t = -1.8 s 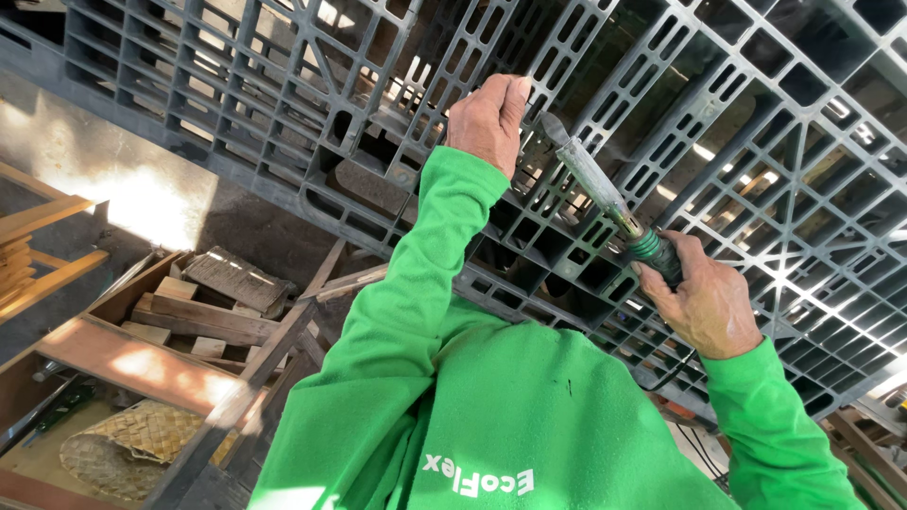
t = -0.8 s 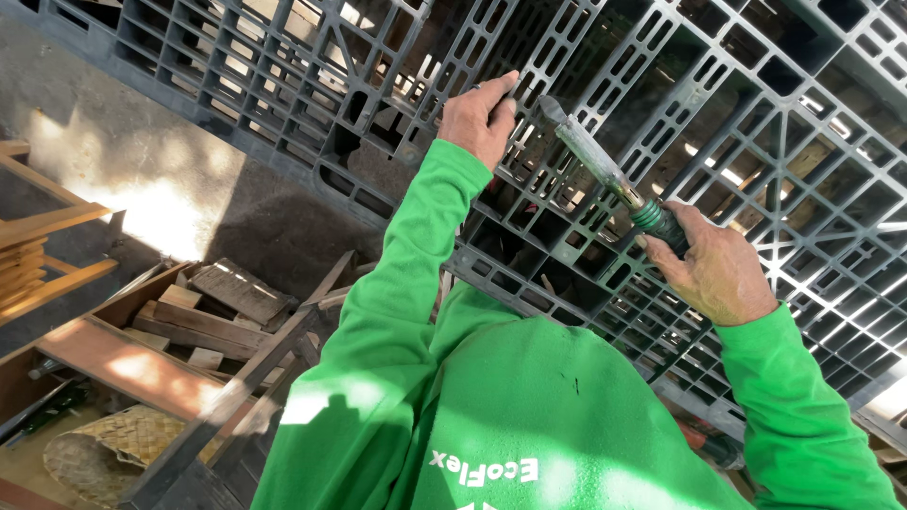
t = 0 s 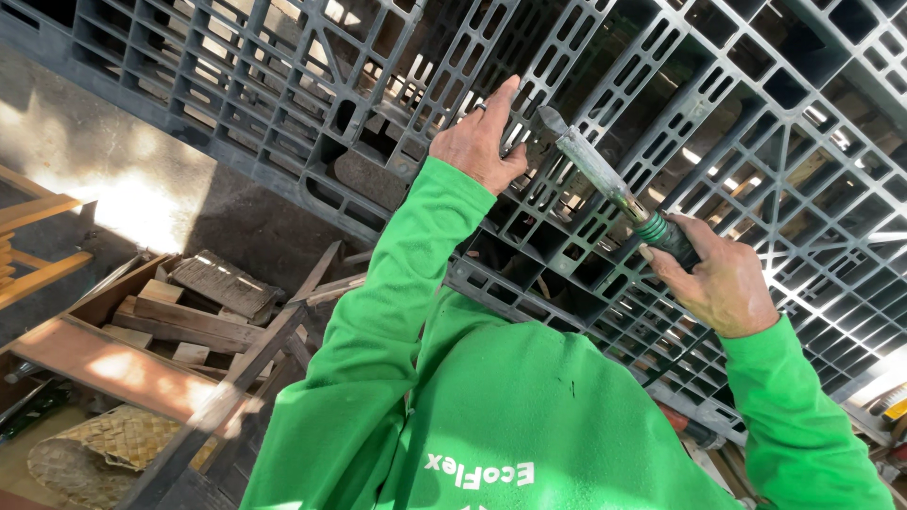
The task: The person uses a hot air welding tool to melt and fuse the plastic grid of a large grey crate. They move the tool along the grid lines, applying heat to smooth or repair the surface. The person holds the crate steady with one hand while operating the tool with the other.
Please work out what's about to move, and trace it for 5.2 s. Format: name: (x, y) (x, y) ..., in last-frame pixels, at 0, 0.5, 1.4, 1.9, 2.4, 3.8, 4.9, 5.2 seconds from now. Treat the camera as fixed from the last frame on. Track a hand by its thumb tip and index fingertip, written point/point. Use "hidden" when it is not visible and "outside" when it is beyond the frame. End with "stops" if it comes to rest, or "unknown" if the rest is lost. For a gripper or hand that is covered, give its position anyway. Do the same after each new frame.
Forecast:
plastic welding iron with green and black handle: (624, 197) (622, 198) (617, 206) (620, 201) (632, 181) (636, 186) (730, 205) (726, 205)
left hand: (522, 151)/(512, 74) (527, 142)/(517, 66) (532, 85)/(530, 86) (529, 85)/(527, 82) (522, 78)/(522, 76) (517, 84)/(518, 66) (523, 107)/(540, 56) (535, 114)/(548, 65)
right hand: (653, 258)/(668, 221) (648, 257)/(664, 219) (643, 261)/(660, 225) (649, 264)/(672, 216) (670, 247)/(701, 196) (674, 254)/(703, 210) (775, 285)/(794, 243) (777, 274)/(793, 230)

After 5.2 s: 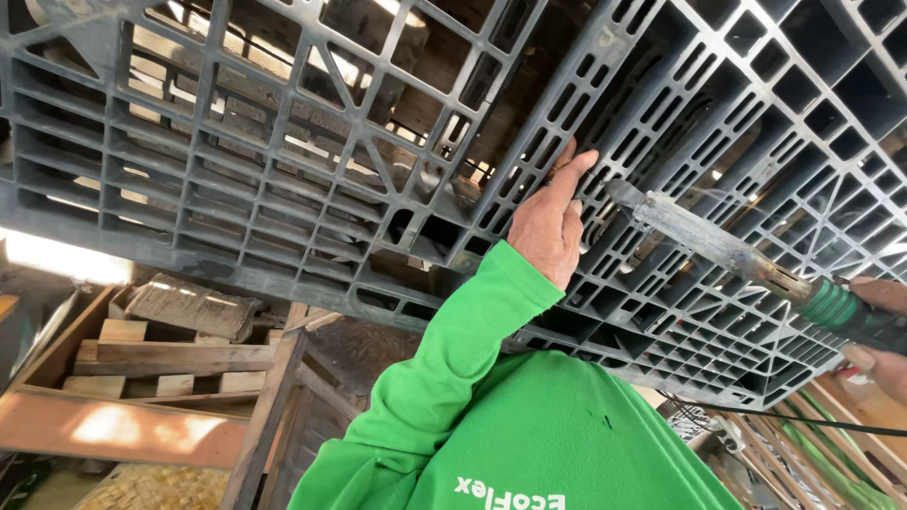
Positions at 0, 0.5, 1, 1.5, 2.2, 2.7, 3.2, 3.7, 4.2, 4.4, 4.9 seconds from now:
plastic welding iron with green and black handle: (765, 269) (773, 242) (771, 220) (748, 229) (736, 253) (709, 253) (725, 285) (668, 309) (674, 306) (678, 300) (658, 314)
left hand: (575, 204)/(591, 153) (579, 211)/(591, 160) (575, 215)/(587, 165) (555, 215)/(572, 170) (553, 214)/(570, 166) (547, 210)/(568, 168) (551, 202)/(571, 158) (565, 198)/(585, 149) (571, 205)/(596, 156) (573, 200)/(598, 153) (563, 199)/(593, 152)
right hand: (821, 351)/(837, 304) (825, 321)/(835, 273) (826, 293)/(832, 243) (811, 289)/(812, 238) (797, 319)/(792, 267) (774, 308)/(763, 263) (738, 379)/(739, 327) (692, 387)/(670, 345) (705, 371)/(680, 347) (707, 372)/(682, 338) (697, 380)/(663, 354)

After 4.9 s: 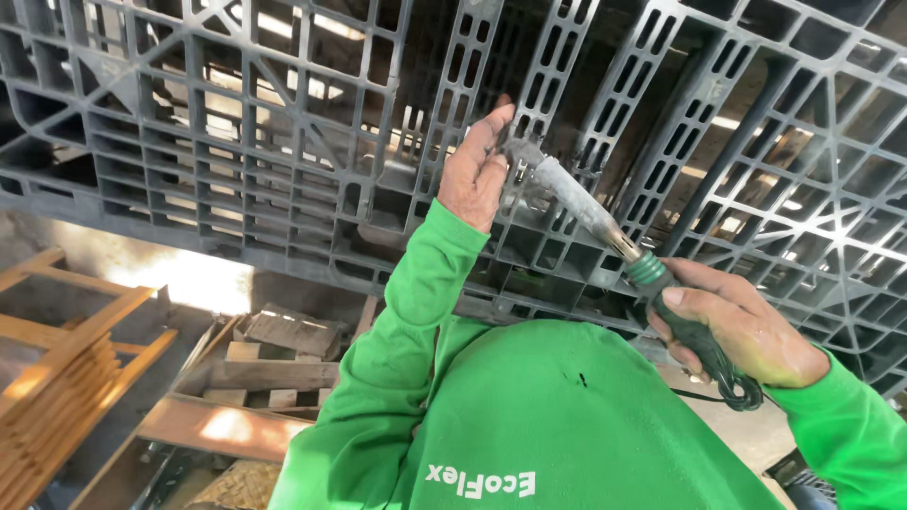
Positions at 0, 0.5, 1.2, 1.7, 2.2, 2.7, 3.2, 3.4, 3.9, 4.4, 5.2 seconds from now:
plastic welding iron with green and black handle: (619, 242) (613, 230) (623, 233) (625, 219) (624, 219) (624, 211) (626, 216) (622, 215) (609, 234) (611, 218) (645, 210)
left hand: (497, 159)/(509, 109) (490, 159)/(497, 106) (495, 166)/(497, 107) (492, 164)/(490, 106) (489, 161)/(484, 103) (489, 160)/(483, 103) (488, 159)/(484, 102) (488, 158)/(483, 102) (483, 157)/(488, 103) (483, 155)/(485, 100) (489, 148)/(479, 94)
right hand: (672, 294)/(641, 283) (657, 284)/(629, 268) (665, 285)/(644, 281) (665, 275)/(649, 276) (664, 272)/(648, 274) (665, 272)/(647, 263) (668, 273)/(647, 247) (666, 272)/(643, 248) (660, 286)/(633, 279) (656, 268)/(633, 267) (705, 288)/(683, 217)

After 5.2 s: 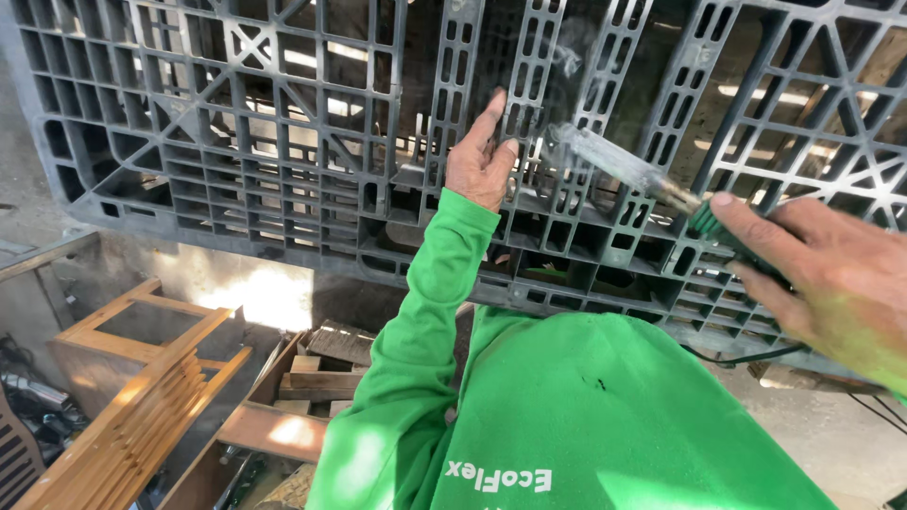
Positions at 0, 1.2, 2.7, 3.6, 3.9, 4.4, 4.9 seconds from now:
plastic welding iron with green and black handle: (673, 194) (617, 111) (572, 95) (568, 94) (559, 101) (565, 90) (612, 214)
left hand: (513, 147)/(501, 96) (501, 136)/(489, 88) (465, 124)/(454, 74) (463, 122)/(451, 70) (463, 122)/(450, 71) (468, 125)/(457, 76) (481, 144)/(474, 101)
right hand: (743, 270)/(714, 198) (721, 139)/(667, 101) (689, 111)/(644, 79) (656, 123)/(634, 89) (655, 121)/(640, 85) (678, 119)/(668, 76) (664, 269)/(640, 239)

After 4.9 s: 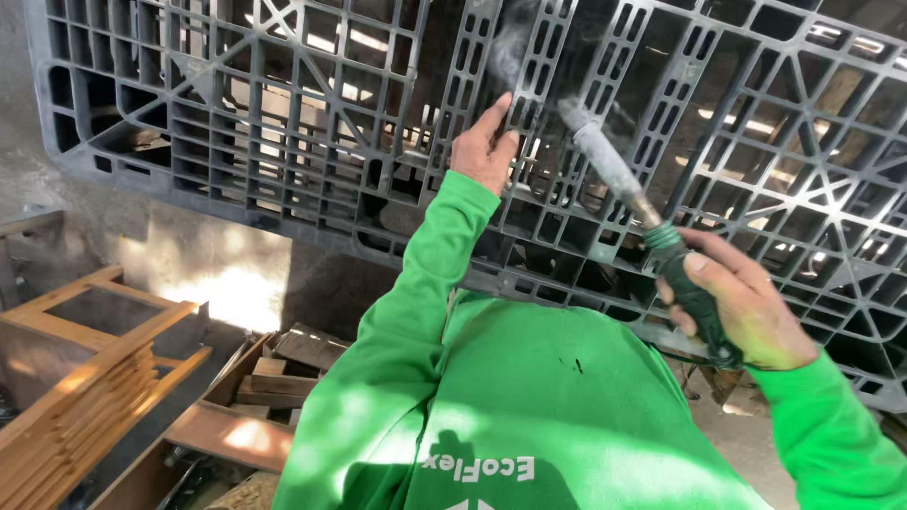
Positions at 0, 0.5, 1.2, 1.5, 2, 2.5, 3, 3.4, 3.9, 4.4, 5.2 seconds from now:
plastic welding iron with green and black handle: (642, 208) (626, 202) (640, 200) (659, 235) (674, 216) (672, 209) (667, 202) (656, 197) (650, 187) (646, 186) (589, 142)
left hand: (513, 137)/(509, 96) (511, 135)/(506, 96) (520, 137)/(515, 96) (536, 150)/(532, 116) (586, 175)/(554, 113) (585, 179)/(556, 116) (579, 179)/(548, 119) (534, 151)/(532, 118) (564, 49)/(569, 23) (554, 43)/(587, 24) (547, 259)/(532, 167)
right hand: (692, 261)/(666, 235) (685, 243)/(652, 227) (675, 271)/(672, 224) (670, 314)/(697, 256) (703, 284)/(725, 238) (703, 275)/(720, 228) (700, 267)/(712, 218) (696, 261)/(702, 211) (686, 256)/(690, 206) (677, 256)/(685, 205) (562, 205)/(539, 149)

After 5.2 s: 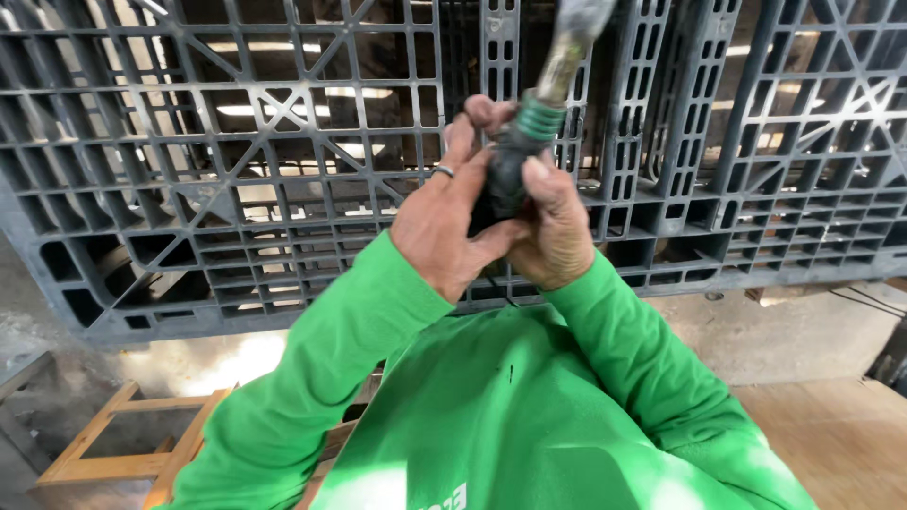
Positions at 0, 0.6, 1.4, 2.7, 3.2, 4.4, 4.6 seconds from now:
plastic welding iron with green and black handle: (550, 92) (586, 221) (616, 215) (645, 153) (648, 130) stops
left hand: (525, 233)/(492, 134) (547, 343)/(510, 242) (596, 327)/(551, 256) (626, 240)/(581, 220) (637, 224)/(578, 182) (634, 236)/(568, 190) (641, 236)/(574, 188)
right hand: (532, 167)/(496, 112) (805, 76)/(830, 42) (807, 76)/(810, 56) (781, 87)/(787, 76) (794, 65)/(792, 55) (794, 57)/(793, 47) (798, 57)/(798, 45)

